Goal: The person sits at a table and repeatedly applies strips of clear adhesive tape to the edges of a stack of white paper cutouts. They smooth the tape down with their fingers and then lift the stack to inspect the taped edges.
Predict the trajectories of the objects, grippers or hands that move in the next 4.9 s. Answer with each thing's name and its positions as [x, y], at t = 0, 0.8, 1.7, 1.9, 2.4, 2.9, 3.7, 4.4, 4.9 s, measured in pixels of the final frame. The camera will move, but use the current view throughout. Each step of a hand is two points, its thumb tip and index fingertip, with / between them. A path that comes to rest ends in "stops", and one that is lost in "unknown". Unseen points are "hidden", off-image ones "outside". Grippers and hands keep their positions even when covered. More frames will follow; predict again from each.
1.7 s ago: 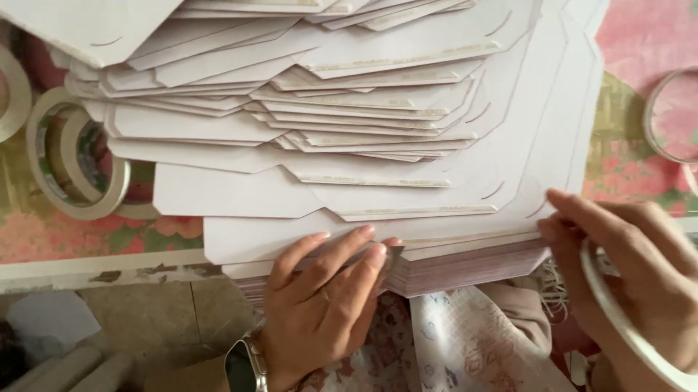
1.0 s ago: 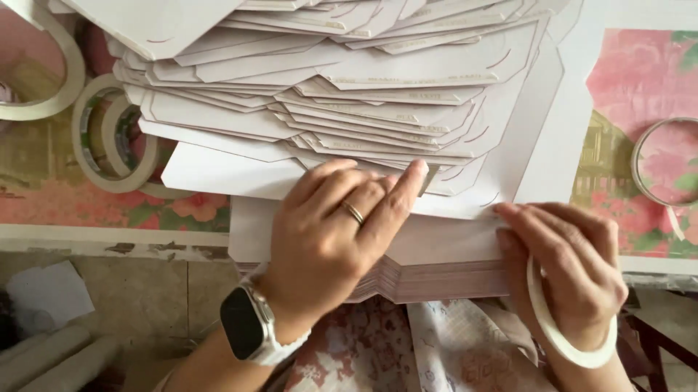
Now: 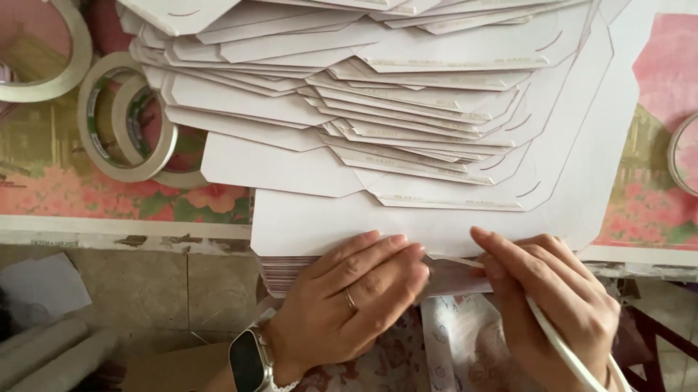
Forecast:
thin white tape roll: [578, 354] [682, 344] [618, 370] [573, 355] [653, 343] [668, 351] [603, 374] [631, 333] [674, 335]
small metal cutting blade: [566, 246] [665, 263] [456, 256] [419, 255] [441, 260] [660, 260] [520, 254] [427, 251] [581, 244]
left hand: [416, 288]/[425, 272] [589, 280]/[630, 265] [471, 255]/[492, 225] [395, 275]/[407, 247] [423, 262]/[434, 256] [583, 287]/[627, 272] [501, 264]/[526, 227] [407, 267]/[417, 246] [531, 256]/[561, 239]
right hand: [491, 255]/[480, 234] [596, 238]/[599, 243] [555, 283]/[556, 267] [500, 258]/[493, 231] [575, 236]/[587, 229] [601, 236]/[594, 235] [541, 278]/[541, 272] [556, 231]/[558, 219] [605, 231]/[614, 240]

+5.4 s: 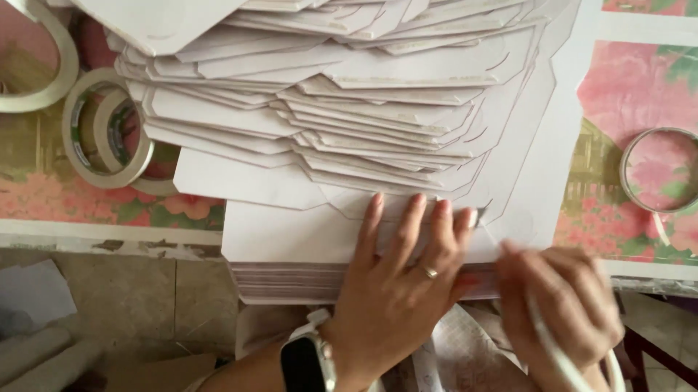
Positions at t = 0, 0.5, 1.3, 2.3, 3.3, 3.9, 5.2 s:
thin white tape roll: [569, 354] [522, 354] [633, 340] [512, 352] [651, 332] [539, 348] [523, 319]
small metal cutting blade: [478, 217] [513, 232] [587, 265] [381, 266] [516, 235] hidden [503, 106]
bunch of taped white paper cutouts: [338, 87] [338, 87] [338, 87] [338, 87] [338, 87] [338, 87] outside
left hand: [477, 268]/[472, 212] [380, 294]/[392, 272] [523, 272]/[551, 259] [365, 280]/[365, 260] [469, 242]/[506, 243] [450, 264]/[467, 219] [463, 195]/[510, 95]
right hand: [499, 260]/[503, 253] [447, 262]/[430, 238] [576, 252]/[576, 254] [437, 265]/[429, 246] [586, 241]/[586, 250] [497, 265]/[503, 271] [468, 293]/[472, 260]

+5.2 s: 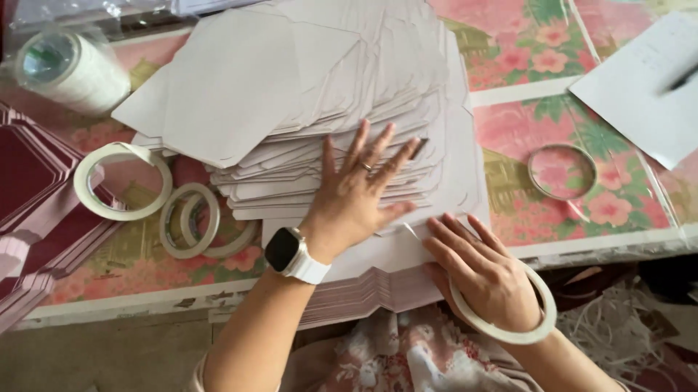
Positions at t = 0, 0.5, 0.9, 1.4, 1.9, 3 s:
thin white tape roll: [502, 299] [508, 298] [565, 283] [596, 263] [590, 214] [497, 148]
small metal cutting blade: [418, 148] [421, 129] [420, 188] [419, 185] [415, 183] [409, 187]
white note paper: [652, 87] [652, 87] [652, 87] [652, 87] [652, 87] [690, 60]
black pen: [681, 79] [681, 79] [681, 79] [681, 79] [681, 79] outside
left hand: [417, 208]/[415, 141] [411, 196]/[414, 128] [387, 226]/[417, 182] [383, 225]/[415, 175] [389, 234]/[414, 176] [367, 215]/[409, 176]
right hand: [432, 267]/[426, 242] [433, 261]/[417, 239] [502, 228]/[481, 210] [569, 211]/[563, 166] [535, 213]/[508, 177] [609, 102]/[620, 77]

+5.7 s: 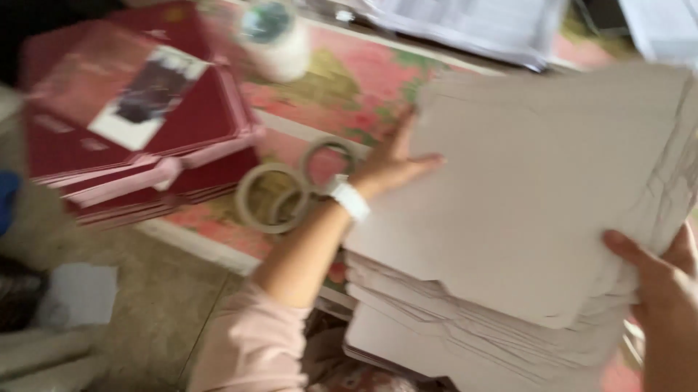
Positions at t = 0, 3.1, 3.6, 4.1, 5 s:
small metal cutting blade: hidden hidden outside outside [246, 89]
bunch of taped white paper cutouts: [529, 207] [561, 218] [664, 227] [599, 209] [537, 124]
left hand: [437, 162]/[418, 109] [463, 177]/[425, 85] [643, 52]/outside [520, 191]/[466, 12] [333, 208]/[230, 90]
right hand: [609, 237]/[648, 210] outside outside outside outside

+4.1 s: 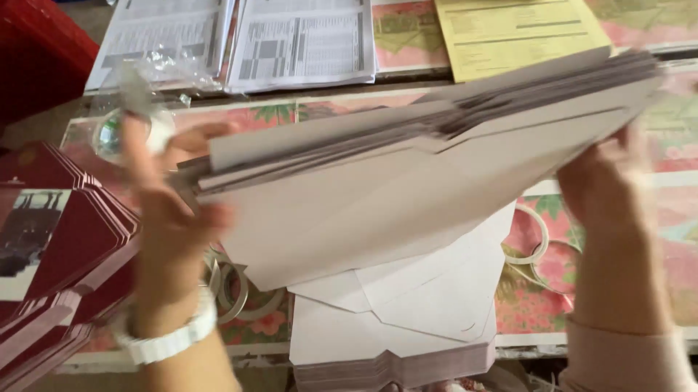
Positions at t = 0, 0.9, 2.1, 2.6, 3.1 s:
small metal cutting blade: [133, 87] [9, 224] [109, 230] [205, 186] hidden
bunch of taped white paper cutouts: [409, 180] [300, 150] [387, 173] [436, 211] [433, 183]
left hand: [243, 218]/[172, 97] [127, 287]/[23, 222] [135, 277]/[150, 231] [287, 271]/[233, 195] [311, 282]/[243, 174]
right hand: [557, 156]/[573, 100] [417, 155]/[422, 96] [506, 193]/[540, 103] unknown

